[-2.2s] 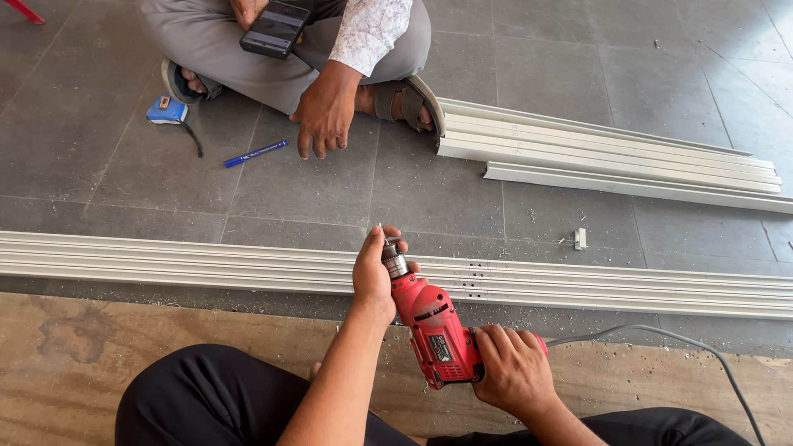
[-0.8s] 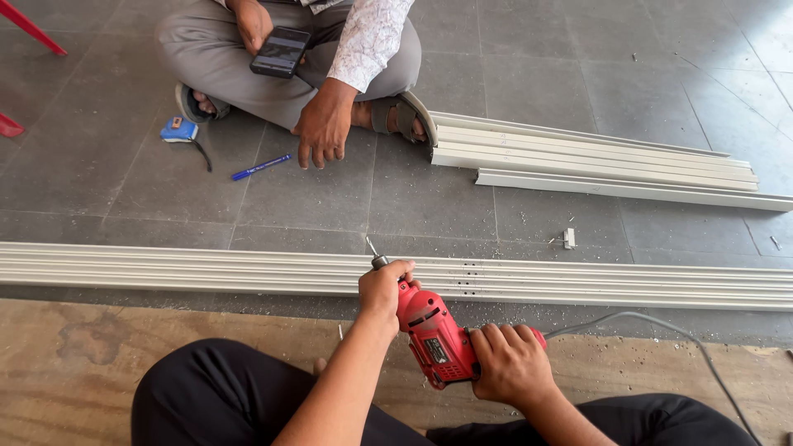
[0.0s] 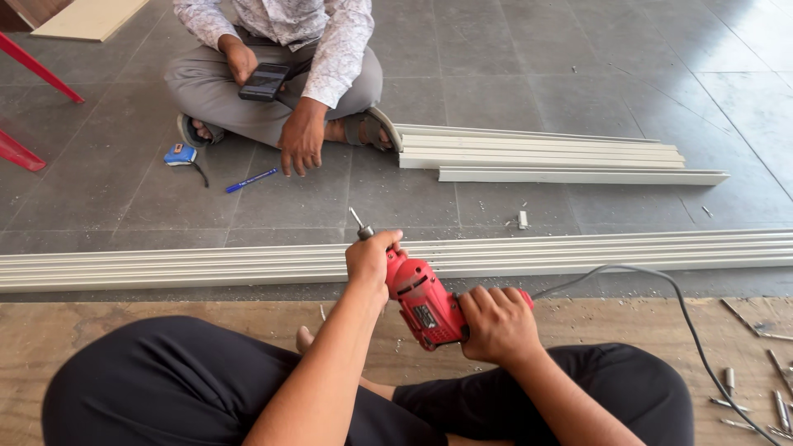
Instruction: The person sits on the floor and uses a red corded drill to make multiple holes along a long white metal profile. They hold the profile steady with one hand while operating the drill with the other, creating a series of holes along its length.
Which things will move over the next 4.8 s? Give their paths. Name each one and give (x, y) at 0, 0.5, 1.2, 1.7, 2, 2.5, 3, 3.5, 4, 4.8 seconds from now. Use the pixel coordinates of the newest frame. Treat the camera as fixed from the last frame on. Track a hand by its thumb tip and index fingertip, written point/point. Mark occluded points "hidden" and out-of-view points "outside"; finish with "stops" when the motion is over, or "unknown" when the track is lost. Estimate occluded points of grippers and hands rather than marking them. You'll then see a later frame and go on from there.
red corded drill: (424, 301) (448, 277) (429, 271) (419, 259) (470, 188) (502, 238) (485, 236) (474, 227) (466, 220) (471, 224)
left hand: (397, 232)/(392, 242) (430, 207)/(424, 215) (408, 210)/(404, 215) (386, 201)/(392, 215) (422, 211)/(431, 206) (418, 279)/(406, 234) stops
right hand: (474, 325)/(470, 307) (493, 309)/(492, 290) (472, 298)/(468, 268) (435, 297)/(413, 239) (474, 217)/(474, 173) (510, 260)/(504, 217) (494, 255)/(494, 221) (469, 241)/(473, 212) (469, 229)/(473, 209) (470, 240)/(468, 209)

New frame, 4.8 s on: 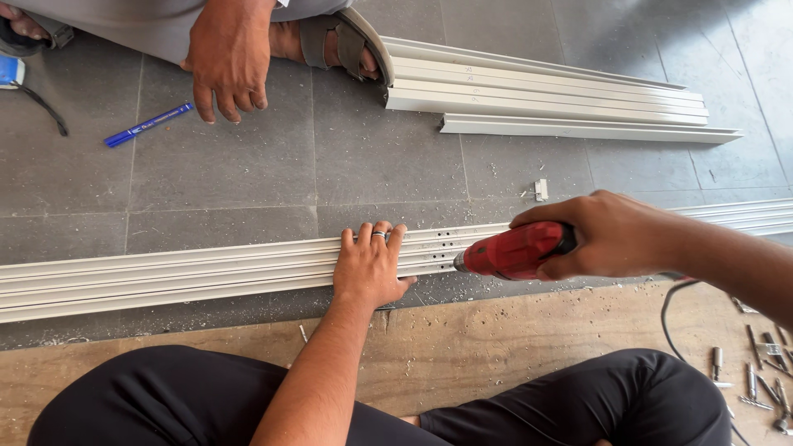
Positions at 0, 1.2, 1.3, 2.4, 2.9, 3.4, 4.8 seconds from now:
red corded drill: (520, 250) (536, 260) (525, 265) (497, 239) (466, 239) (472, 266) (507, 228)
right hand: (527, 280)/(508, 222) (543, 284)/(536, 235) (536, 295)/(529, 239) (510, 261)/(493, 229) (497, 260)/(487, 238) (490, 279)/(480, 256) (504, 242)/(496, 221)

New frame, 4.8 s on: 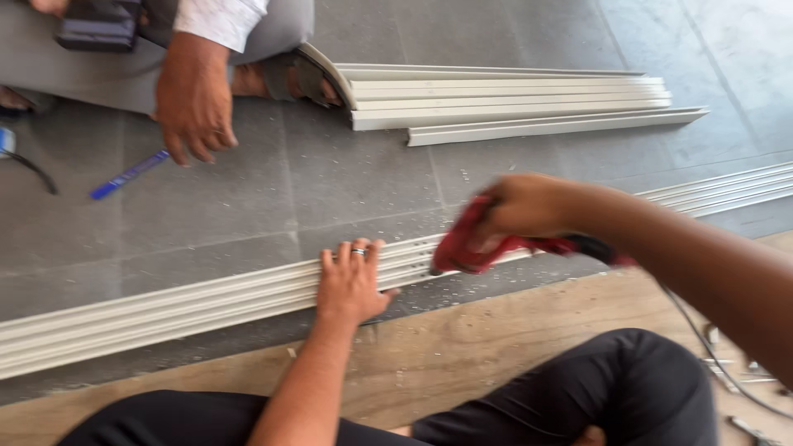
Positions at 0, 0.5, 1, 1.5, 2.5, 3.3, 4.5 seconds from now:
red corded drill: (473, 238) (466, 238) (577, 242) (504, 230) (494, 250) (424, 371) (418, 362)
left hand: (397, 292)/(374, 239) (393, 292)/(371, 239) (393, 294)/(371, 240) (393, 298)/(371, 242) (412, 283)/(380, 231) (390, 277)/(384, 302) (389, 282)/(382, 289)
right hand: (469, 252)/(465, 232) (474, 261)/(463, 241) (614, 259)/(590, 225) (541, 231)/(498, 225) (510, 281)/(503, 235) (445, 430)/(447, 340) (439, 418)/(448, 336)

